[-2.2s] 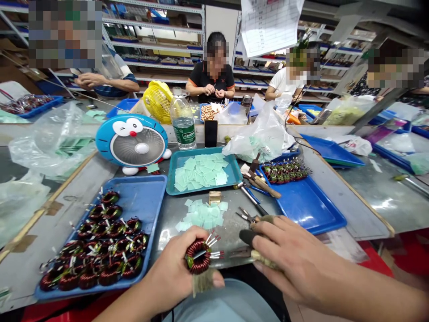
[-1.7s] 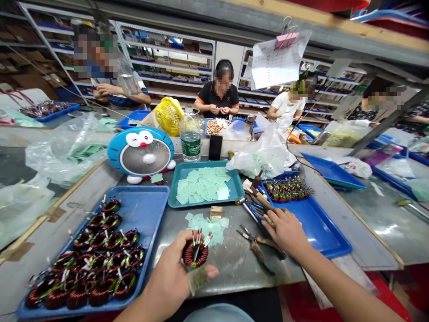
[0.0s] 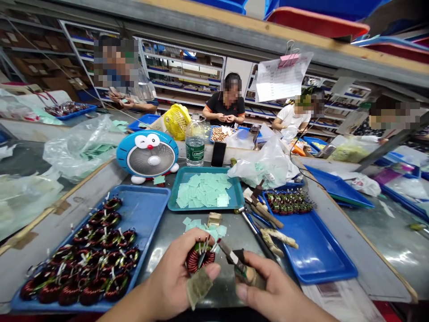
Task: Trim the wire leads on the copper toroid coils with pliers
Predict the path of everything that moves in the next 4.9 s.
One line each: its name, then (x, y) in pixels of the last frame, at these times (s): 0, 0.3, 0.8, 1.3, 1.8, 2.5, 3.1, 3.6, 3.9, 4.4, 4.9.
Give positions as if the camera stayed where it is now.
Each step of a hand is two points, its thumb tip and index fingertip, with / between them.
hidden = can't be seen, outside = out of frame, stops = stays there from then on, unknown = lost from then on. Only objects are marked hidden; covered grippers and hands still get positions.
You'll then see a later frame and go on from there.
copper toroid coil: (200, 258) (202, 255) (206, 250) (201, 246) (192, 246) (192, 255) (187, 261) (198, 259) (205, 259) (203, 263) (206, 267)
dark-handled pliers with white patch: (240, 264) (240, 264) (244, 263) (239, 254) (234, 255) (233, 261) (229, 269) (235, 271) (240, 271) (242, 277) (252, 280)
left hand: (216, 268)/(214, 253) (221, 265)/(218, 250) (228, 266)/(223, 247) (223, 260)/(217, 241) (218, 260)/(208, 241) (217, 271)/(202, 252) (214, 272)/(201, 254) (222, 279)/(213, 258) (226, 275)/(221, 259) (230, 282)/(219, 270) (227, 283)/(214, 268)
right hand: (238, 296)/(227, 273) (237, 292)/(233, 275) (245, 291)/(242, 278) (253, 275)/(249, 273) (255, 275)/(241, 266) (237, 274)/(238, 272) (226, 287)/(225, 280) (234, 287)/(235, 283) (241, 278)/(237, 274) (237, 288)/(234, 282) (253, 301)/(255, 295)

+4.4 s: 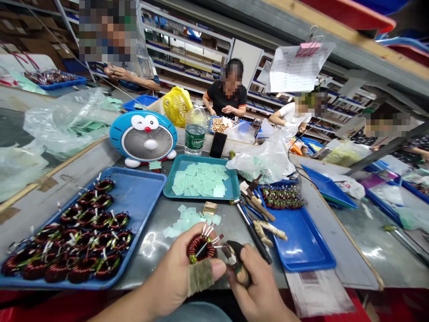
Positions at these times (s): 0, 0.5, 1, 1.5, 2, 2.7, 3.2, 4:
copper toroid coil: (200, 250) (202, 253) (202, 269) (203, 261) (199, 266) (196, 275) (200, 264) (199, 263)
dark-handled pliers with white patch: (236, 263) (246, 267) (248, 272) (238, 265) (248, 264) (241, 273) (251, 259) (246, 266)
left hand: (228, 268)/(216, 256) (222, 269)/(210, 254) (224, 287)/(210, 275) (230, 290)/(214, 264) (225, 287)/(211, 270) (216, 308)/(205, 279) (211, 289)/(211, 262) (220, 277)/(211, 265)
right hand: (229, 273)/(227, 268) (244, 285)/(247, 280) (243, 300)/(250, 291) (232, 276)/(232, 269) (246, 268)/(239, 261) (232, 287)/(236, 281) (253, 271)/(256, 265) (258, 272)/(246, 267)

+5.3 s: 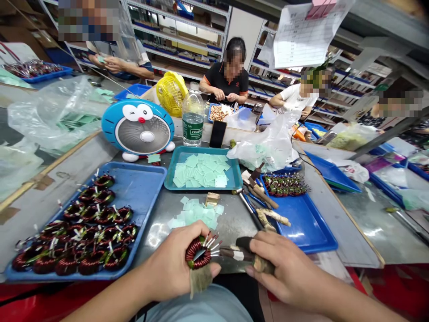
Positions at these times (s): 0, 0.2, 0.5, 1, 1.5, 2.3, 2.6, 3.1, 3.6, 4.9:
copper toroid coil: (198, 253) (195, 253) (198, 247) (199, 249) (200, 244) (193, 263) (196, 268) (209, 272) (207, 264) (213, 261)
dark-handled pliers with white patch: (246, 257) (250, 253) (238, 256) (240, 253) (240, 249) (244, 237) (247, 244) (255, 255) (259, 260) (253, 259)
left hand: (218, 271)/(205, 253) (217, 272)/(205, 248) (216, 260)/(207, 244) (221, 266)/(208, 250) (223, 261)/(208, 246) (210, 295)/(202, 263) (213, 307)/(207, 270) (229, 314)/(218, 278) (231, 287)/(215, 266) (234, 273)/(219, 261)
right hand: (249, 271)/(254, 269) (247, 269)/(248, 264) (238, 279)/(237, 271) (243, 272)/(246, 266) (253, 258)/(242, 255) (246, 242)/(247, 242) (251, 242)/(247, 242) (259, 258)/(253, 258) (251, 269)/(253, 269) (261, 265)/(256, 264)

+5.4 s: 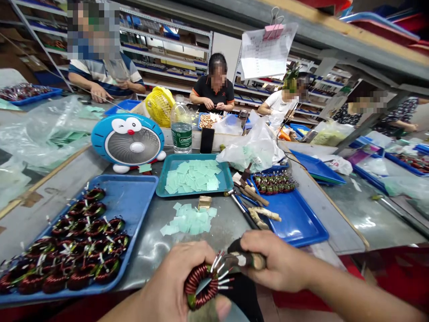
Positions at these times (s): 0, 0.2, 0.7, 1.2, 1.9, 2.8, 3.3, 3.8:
copper toroid coil: (201, 285) (194, 268) (198, 258) (191, 266) (206, 250) (209, 247) (206, 259) (184, 274)
dark-handled pliers with white patch: (247, 260) (250, 253) (248, 247) (254, 233) (244, 256) (249, 241) (246, 248) (233, 259)
left hand: (229, 306)/(213, 289) (220, 290)/(204, 272) (220, 282)/(207, 254) (214, 301)/(207, 263) (231, 265)/(210, 248) (230, 273)/(213, 246) (224, 291)/(217, 265) (201, 301)/(194, 278)
right hand: (248, 267)/(250, 270) (246, 263)/(251, 263) (252, 256)/(250, 251) (256, 251)/(256, 250) (245, 272)/(248, 270) (250, 251)/(245, 246) (254, 251)/(249, 250) (229, 277)/(235, 273)

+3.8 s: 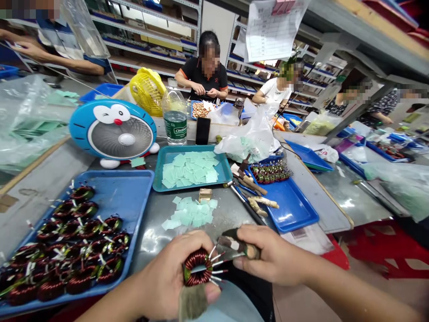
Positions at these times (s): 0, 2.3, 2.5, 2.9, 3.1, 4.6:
copper toroid coil: (197, 268) hidden hidden (206, 228) (205, 230) (210, 249)
dark-handled pliers with white patch: (241, 248) hidden (257, 216) (246, 225) (242, 224) (241, 238)

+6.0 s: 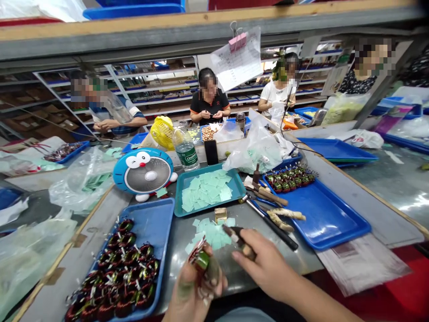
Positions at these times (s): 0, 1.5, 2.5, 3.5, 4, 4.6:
copper toroid coil: (200, 259) (206, 255) (206, 256) (206, 261) (209, 256) (216, 273)
dark-handled pliers with white patch: (241, 243) (233, 243) (233, 267) (237, 262) (242, 253) (248, 278)
left hand: (189, 262)/(210, 252) (223, 258)/(215, 249) (218, 261)/(212, 248) (218, 265)/(211, 257) (224, 257)/(215, 251) (232, 276)/(223, 267)
right hand: (236, 254)/(234, 249) (223, 248)/(225, 249) (250, 269)/(237, 267) (245, 271)/(236, 267) (251, 260)/(244, 258) (239, 290)/(238, 287)

